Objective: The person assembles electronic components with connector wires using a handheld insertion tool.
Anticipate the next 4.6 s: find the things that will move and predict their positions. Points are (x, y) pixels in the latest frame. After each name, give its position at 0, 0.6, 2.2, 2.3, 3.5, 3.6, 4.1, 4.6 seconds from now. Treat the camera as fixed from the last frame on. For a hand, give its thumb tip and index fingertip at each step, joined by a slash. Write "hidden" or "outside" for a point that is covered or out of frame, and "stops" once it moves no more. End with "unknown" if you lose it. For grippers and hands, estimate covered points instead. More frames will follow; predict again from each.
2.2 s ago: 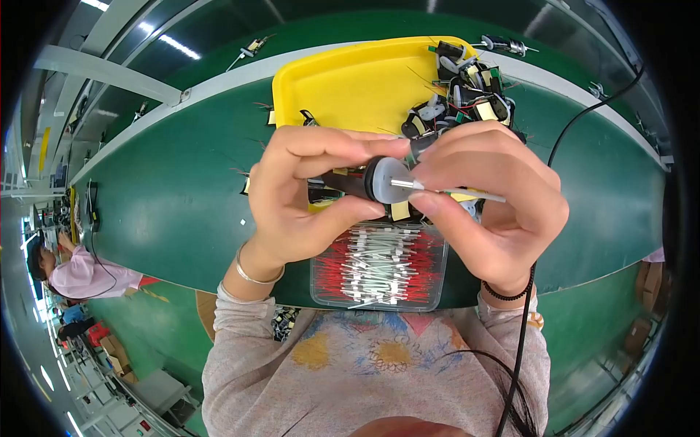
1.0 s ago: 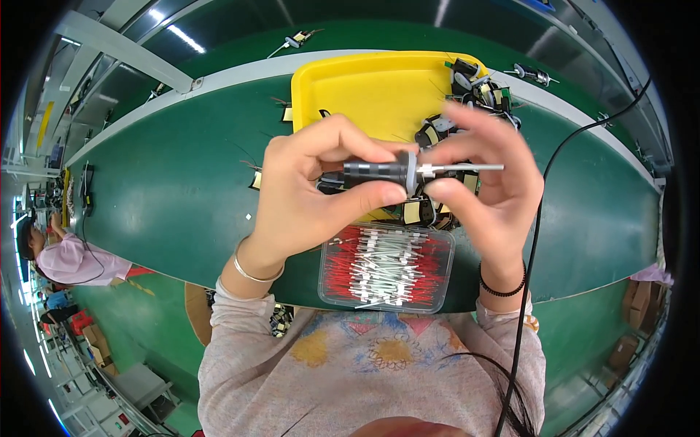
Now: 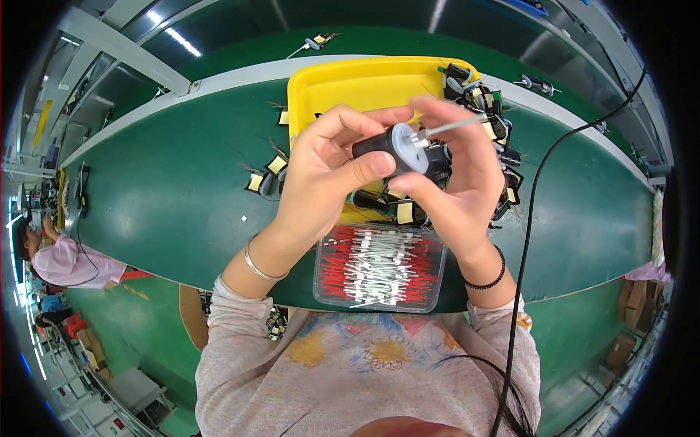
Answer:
black battery module with grey cap: (394, 149) (385, 168) (398, 162) (401, 158) hidden hidden (335, 48) (335, 48)
white rod with red wires: (440, 130) (413, 200) (445, 132) (446, 129) hidden hidden (360, 46) (360, 46)
black battery module with grey cap: hidden hidden hidden hidden hidden (366, 149) (392, 144) (381, 158)
white rod with red wires: hidden hidden hidden hidden hidden hidden (431, 221) (452, 201)
left hand: (393, 156)/(384, 136) (391, 166)/(388, 171) (404, 178)/(394, 153) (404, 173)/(396, 148) (366, 166)/(362, 140) (362, 153)/(360, 129) (376, 165)/(383, 106) (378, 185)/(393, 140)
right hand: (397, 162)/(428, 125) (409, 185)/(417, 161) (425, 145)/(436, 132) (424, 141)/(436, 127) (389, 250)/(387, 242) (385, 245)/(387, 240) (444, 232)/(449, 218) (467, 181)/(459, 148)

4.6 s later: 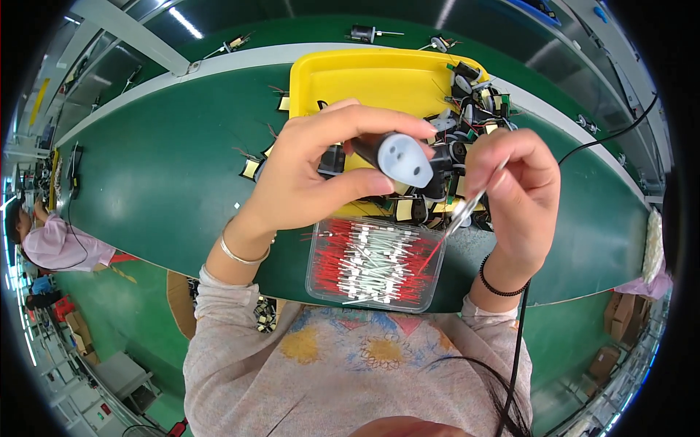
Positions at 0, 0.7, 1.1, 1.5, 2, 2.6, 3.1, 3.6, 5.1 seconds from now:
black battery module with grey cap: (396, 157) (405, 200) (399, 207) (388, 203) (403, 176) (394, 184) (401, 191) (390, 191) (379, 206)
white rod with red wires: (468, 208) (463, 157) (459, 166) (450, 164) (515, 227) (489, 201) (503, 220) (460, 259) (415, 208)
left hand: (391, 185)/(411, 139) (405, 253)/(427, 211) (405, 253)/(423, 209) (398, 251)/(417, 210) (412, 209)/(411, 158) (396, 199)/(407, 168) (399, 209)/(397, 167) (377, 192)/(392, 167) (385, 232)/(365, 197)
right hand: (484, 189)/(480, 155) (491, 165)/(486, 131) (438, 189)/(440, 163) (436, 184)/(438, 161) (468, 235)/(515, 209) (463, 216)/(496, 197) (464, 227)/(499, 205) (416, 243)/(460, 232) (424, 221)/(436, 209)

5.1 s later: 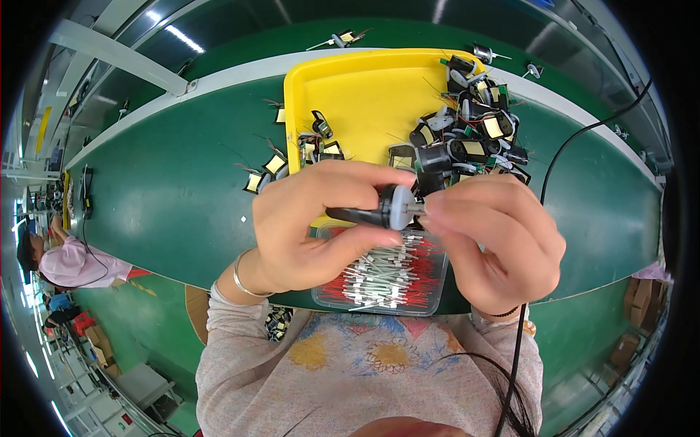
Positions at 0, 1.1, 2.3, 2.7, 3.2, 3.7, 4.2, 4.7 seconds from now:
black battery module with grey cap: (383, 210) (383, 155) (396, 205) (383, 103) (362, 74) (339, 46) stops
white rod with red wires: (419, 209) (428, 127) (371, 256) (365, 104) (363, 34) (366, 46) stops
black battery module with grey cap: (470, 150) (470, 150) (470, 150) (470, 150) (470, 150) (468, 142) (357, 124) (360, 179)
left hand: (397, 232)/(374, 200) (387, 169)/(381, 148) (366, 215)/(371, 189) (366, 94)/(357, 96) (353, 27)/(345, 20) (453, 133)/(450, 119) (360, 115)/(361, 111) (370, 177)/(346, 139)
right hand: (433, 220)/(443, 207) (433, 149)/(438, 102) (399, 199)/(399, 180) (427, 135)/(438, 98) (547, 122)/(557, 86) (566, 191)/(576, 150) (418, 253)/(415, 245) (425, 271)/(421, 252)

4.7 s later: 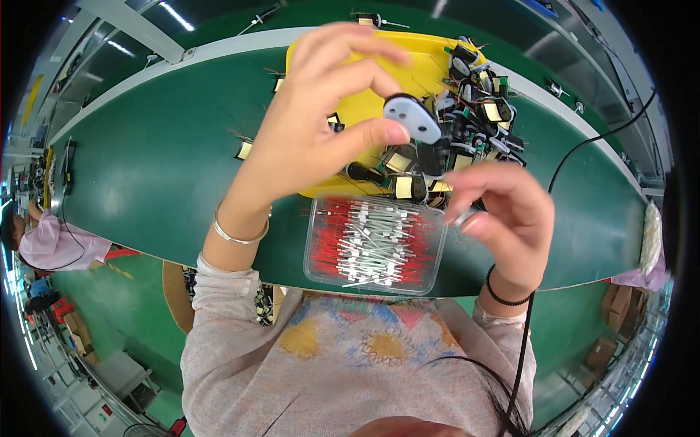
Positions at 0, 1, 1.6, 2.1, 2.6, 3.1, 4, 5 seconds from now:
black battery module with grey cap: (411, 118) (408, 165) (413, 169) (418, 152) (438, 118) (444, 115) (448, 119) (448, 125)
white rod with red wires: (464, 217) (470, 133) (478, 141) (557, 155) (505, 234) (489, 220) (479, 206) (479, 201)
left hand: (400, 131)/(381, 94) (411, 230)/(427, 175) (416, 236)/(431, 181) (422, 219)/(435, 172) (423, 177)/(412, 113) (422, 166)/(397, 110) (415, 163)/(400, 111) (413, 162)/(398, 113)
right hand: (451, 221)/(448, 201) (469, 141)/(469, 117) (459, 152)/(473, 130) (528, 153)/(565, 140) (459, 226)/(522, 234) (451, 215)/(514, 229) (441, 197)/(509, 202) (445, 194)/(502, 186)

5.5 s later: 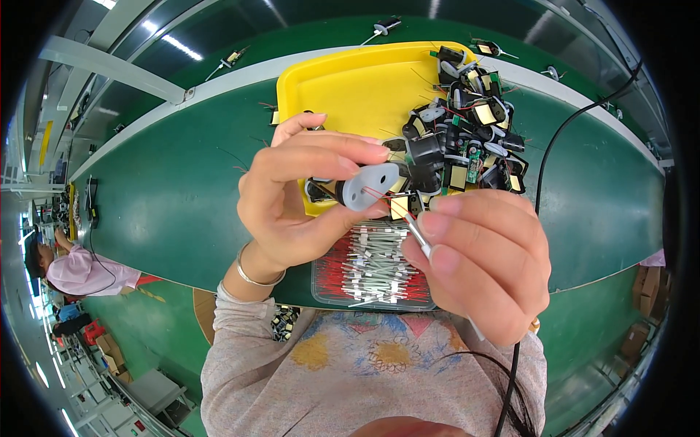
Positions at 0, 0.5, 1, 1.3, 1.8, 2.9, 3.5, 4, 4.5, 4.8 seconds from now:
black battery module with grey cap: (364, 188) (363, 197) (369, 199) (372, 216) (372, 152) (394, 181) (436, 150) (413, 144) (421, 158) (402, 152)
white rod with red wires: (430, 251) (414, 225) (403, 201) (413, 173) (426, 130) (414, 229) (441, 176) (477, 120) (473, 136) (470, 147)
left hand: (382, 201)/(343, 162) (383, 211)/(363, 171) (381, 226)/(359, 187) (379, 240)/(360, 206) (374, 172)/(346, 157) (346, 194)/(340, 167) (381, 163)/(372, 150) (387, 180)/(356, 137) (355, 193)/(363, 198) (364, 172)/(351, 157)
right hand: (396, 237)/(446, 250) (398, 214)/(421, 204) (428, 214)/(432, 200) (424, 250)/(417, 214) (410, 164)/(420, 115) (381, 191)/(366, 149) (419, 163)/(403, 127) (395, 166)/(397, 103) (416, 180)/(436, 148) (432, 182)/(454, 126)

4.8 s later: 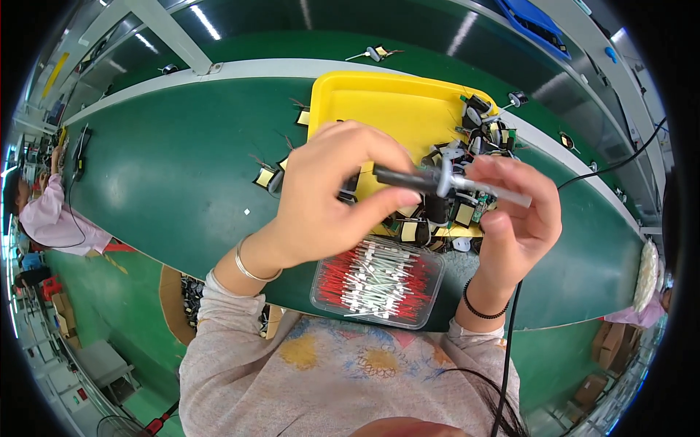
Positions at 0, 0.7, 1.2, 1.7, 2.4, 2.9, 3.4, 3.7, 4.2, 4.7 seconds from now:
black battery module with grey cap: (427, 179) (438, 189) (437, 203) (428, 196) (424, 196) (433, 165) (418, 66) stops
white rod with red wires: (487, 189) (485, 179) (441, 245) (416, 225) (407, 235) (417, 182) (427, 82) stops
black battery module with grey cap: (342, 131) (342, 131) (342, 131) (342, 131) (342, 131) (342, 131) (342, 131) (356, 129) (388, 127) (406, 179)
left hand: (407, 191)/(405, 176) (423, 189)/(409, 179) (416, 196)/(408, 171) (415, 188)/(402, 184) (410, 190)/(405, 182) (419, 143)/(408, 140) (386, 85)/(374, 61) (347, 149)/(336, 120) (410, 144)/(403, 116) (408, 209)/(418, 145)
right hand: (468, 214)/(495, 173) (465, 170)/(467, 154) (424, 211)/(437, 172) (427, 218)/(434, 176) (436, 219)/(442, 175) (443, 184)/(451, 146) (531, 176)/(553, 144) (439, 232)/(435, 212) (370, 275)/(380, 269) (410, 278)/(410, 272)

